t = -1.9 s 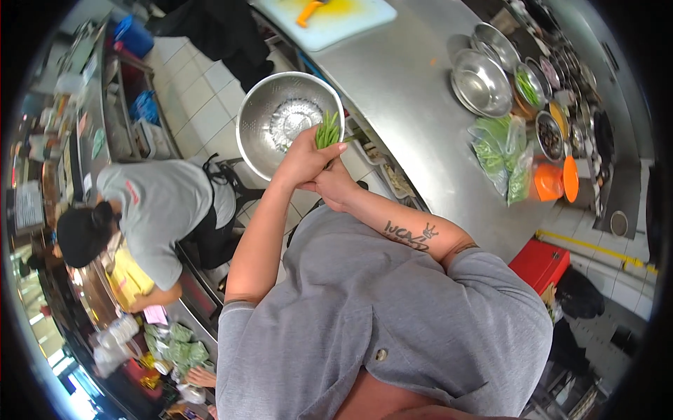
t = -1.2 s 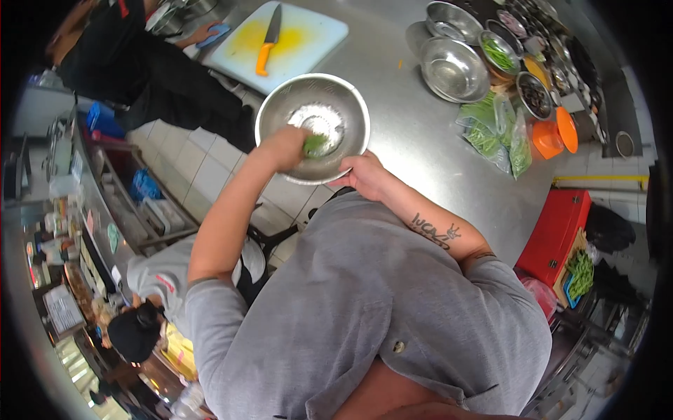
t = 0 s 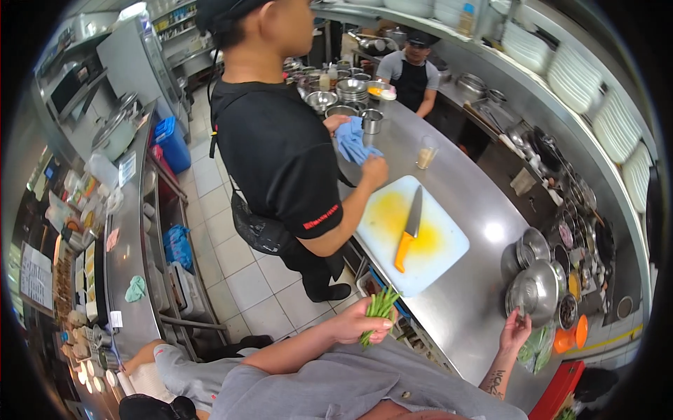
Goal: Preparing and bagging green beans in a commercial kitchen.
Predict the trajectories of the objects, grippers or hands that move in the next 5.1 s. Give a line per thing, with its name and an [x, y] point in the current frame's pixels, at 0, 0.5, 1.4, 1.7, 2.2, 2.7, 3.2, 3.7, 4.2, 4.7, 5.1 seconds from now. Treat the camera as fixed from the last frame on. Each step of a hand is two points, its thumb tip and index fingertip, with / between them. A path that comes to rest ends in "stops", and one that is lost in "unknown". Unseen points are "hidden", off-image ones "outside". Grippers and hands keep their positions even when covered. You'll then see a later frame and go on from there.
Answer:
bunch of loose green beans: [377, 312] [266, 254] [168, 175] [171, 166] [184, 128] [201, 113] [236, 97] [236, 91] [231, 91] stops
small shallow steel bowl: hidden hidden [347, 85] [347, 85] [347, 85] [347, 85] [347, 85] [362, 97] [359, 95] [357, 84] [312, 56]
left hand: [390, 324]/[392, 321] [271, 265]/[277, 266] [175, 185]/[182, 184] [176, 167]/[182, 168] [184, 131]/[199, 134] [201, 111]/[212, 119] [236, 97]/[241, 99] [239, 90]/[244, 91] [233, 90]/[239, 92] stops
right hand: [523, 311]/[519, 305] [297, 296]/[296, 285] [169, 158]/[163, 158] [162, 152]/[162, 156] [182, 114]/[183, 116] [204, 104]/[204, 105] [248, 80]/[250, 76] [356, 108]/[362, 108] [349, 106]/[354, 105] [353, 93]/[355, 92] [310, 73]/[308, 68]

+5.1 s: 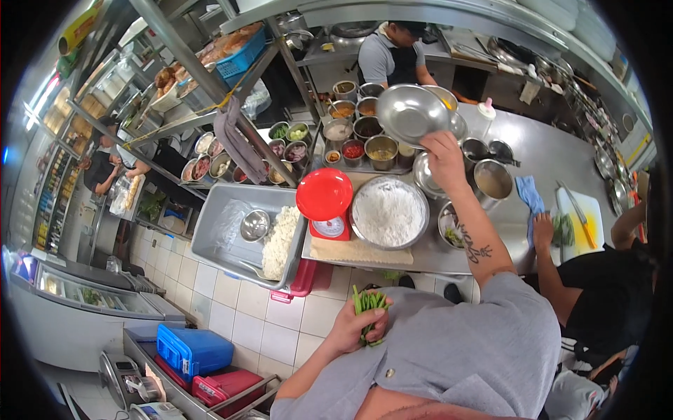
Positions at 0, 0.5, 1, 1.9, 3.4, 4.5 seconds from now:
bunch of loose green beans: [369, 311] [287, 256] [305, 256] [175, 158] hidden hidden
small shallow steel bowl: [413, 113] [325, 263] [288, 256] [166, 153] hidden hidden
left hand: [382, 311]/[389, 301] [302, 256]/[307, 244] [301, 267]/[291, 246] [168, 183]/[159, 178] [383, 367]/[391, 354] [433, 334]/[433, 330]
right hand: [433, 151]/[427, 143] [358, 287]/[350, 285] [326, 281]/[313, 280] [298, 206]/[290, 191] [439, 414]/[441, 409] [550, 354]/[550, 353]

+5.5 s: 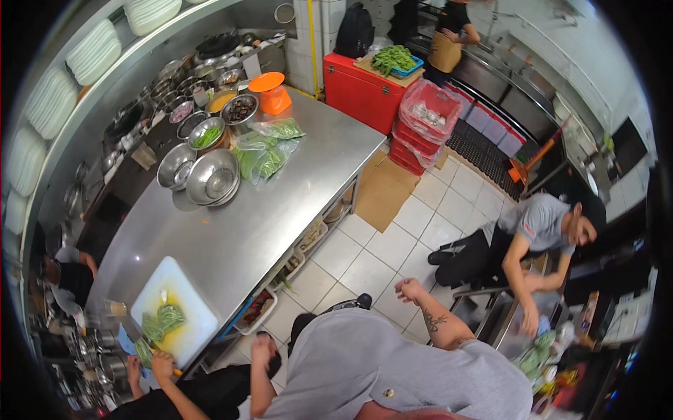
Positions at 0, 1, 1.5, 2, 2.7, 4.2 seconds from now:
clear plastic bag of green beans: [281, 130] [295, 121] [337, 115] [346, 120] [345, 124] [377, 38]
left hand: [269, 335]/[273, 342] [275, 141]/[278, 144] [317, 146]/[324, 146] [333, 139]/[326, 147] [333, 144]/[329, 153] [374, 65]/[363, 79]
right hand: [398, 287]/[396, 288] [459, 186]/[458, 190] [350, 127]/[340, 122] [328, 137]/[325, 142] [322, 139]/[323, 146] [364, 61]/[369, 70]

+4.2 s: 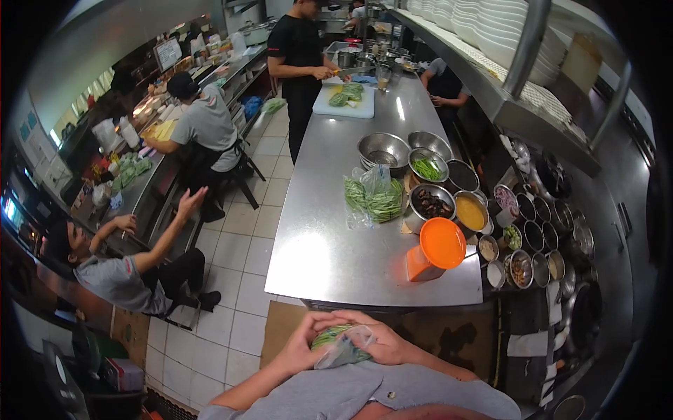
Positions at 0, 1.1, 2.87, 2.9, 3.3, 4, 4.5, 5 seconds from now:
clear plastic bag of green beans: [339, 342] [336, 358] [316, 334] [315, 332] [315, 339] [318, 348] [305, 326] [312, 300]
left hand: [341, 352]/[341, 319] [331, 357]/[336, 350] [313, 341]/[335, 310] [312, 342]/[336, 319] [326, 322]/[329, 333] [335, 350]/[340, 363] [322, 298]/[317, 314] [317, 301]/[319, 298]
right hand: [354, 333]/[339, 330] [349, 335]/[352, 344] [315, 325]/[303, 321] [315, 325]/[302, 322] [315, 264]/[322, 288] [318, 259]/[308, 274] [333, 294]/[301, 280] [343, 302]/[349, 300]

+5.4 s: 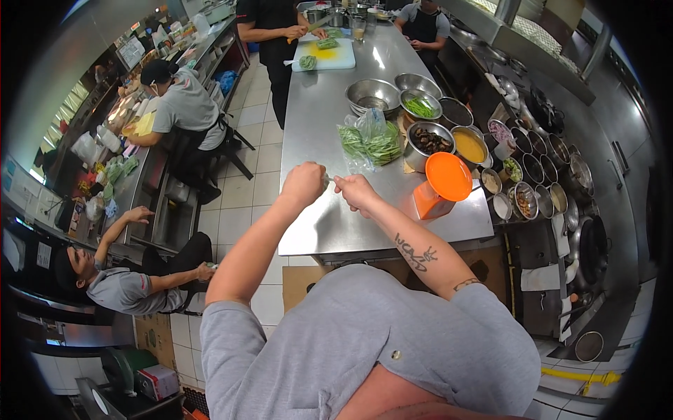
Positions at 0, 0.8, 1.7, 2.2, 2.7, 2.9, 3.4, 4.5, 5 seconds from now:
clear plastic bag of green beans: [322, 183] [381, 143] [333, 250] [317, 223] [323, 221] [322, 225] [326, 236] [317, 226] [335, 226]
left hand: [321, 180]/[316, 181] [357, 164]/[359, 163] [324, 242]/[326, 237] [320, 229]/[323, 228] [330, 234]/[331, 234] [330, 240]/[331, 240] [330, 246]/[334, 247] [322, 237]/[326, 234] [333, 219]/[336, 224]
right hand: [336, 179]/[337, 190] [356, 179]/[350, 189] [333, 239]/[330, 237] [329, 235]/[330, 231] [334, 236]/[338, 235] [333, 239]/[338, 238] [336, 243]/[337, 240] [327, 241]/[328, 240] [335, 214]/[336, 214]

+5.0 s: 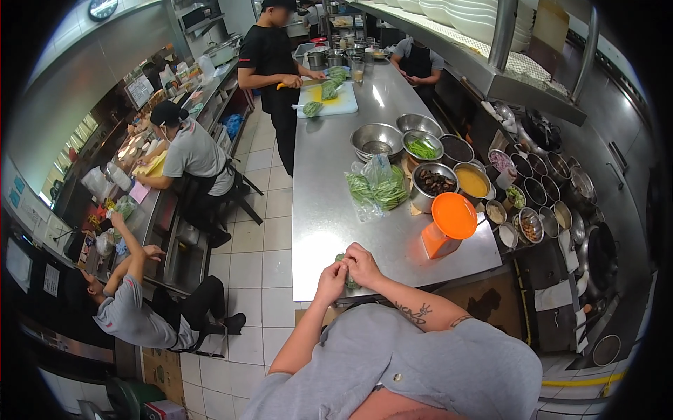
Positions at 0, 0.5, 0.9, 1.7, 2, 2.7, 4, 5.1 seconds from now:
clear plastic bag of green beans: [348, 272] [353, 278] [356, 283] [334, 257] [324, 206] [322, 118] stops
clear plastic bag of green beans: [387, 184] [387, 184] [387, 184] [387, 184] [387, 184] [377, 175] [369, 311] [345, 301]
left hand: [345, 265]/[348, 269] [347, 275]/[348, 274] [348, 279]/[349, 275] [311, 285]/[308, 281] [315, 293]/[315, 289] [312, 299]/[312, 295] [356, 318]/[373, 295] [361, 294]/[342, 300]
right hand: [347, 260]/[349, 260] [351, 267]/[353, 267] [350, 259]/[351, 259] [337, 254]/[337, 253] [331, 194]/[332, 196] [383, 162]/[390, 156] [353, 301]/[346, 288] [337, 331]/[334, 315]

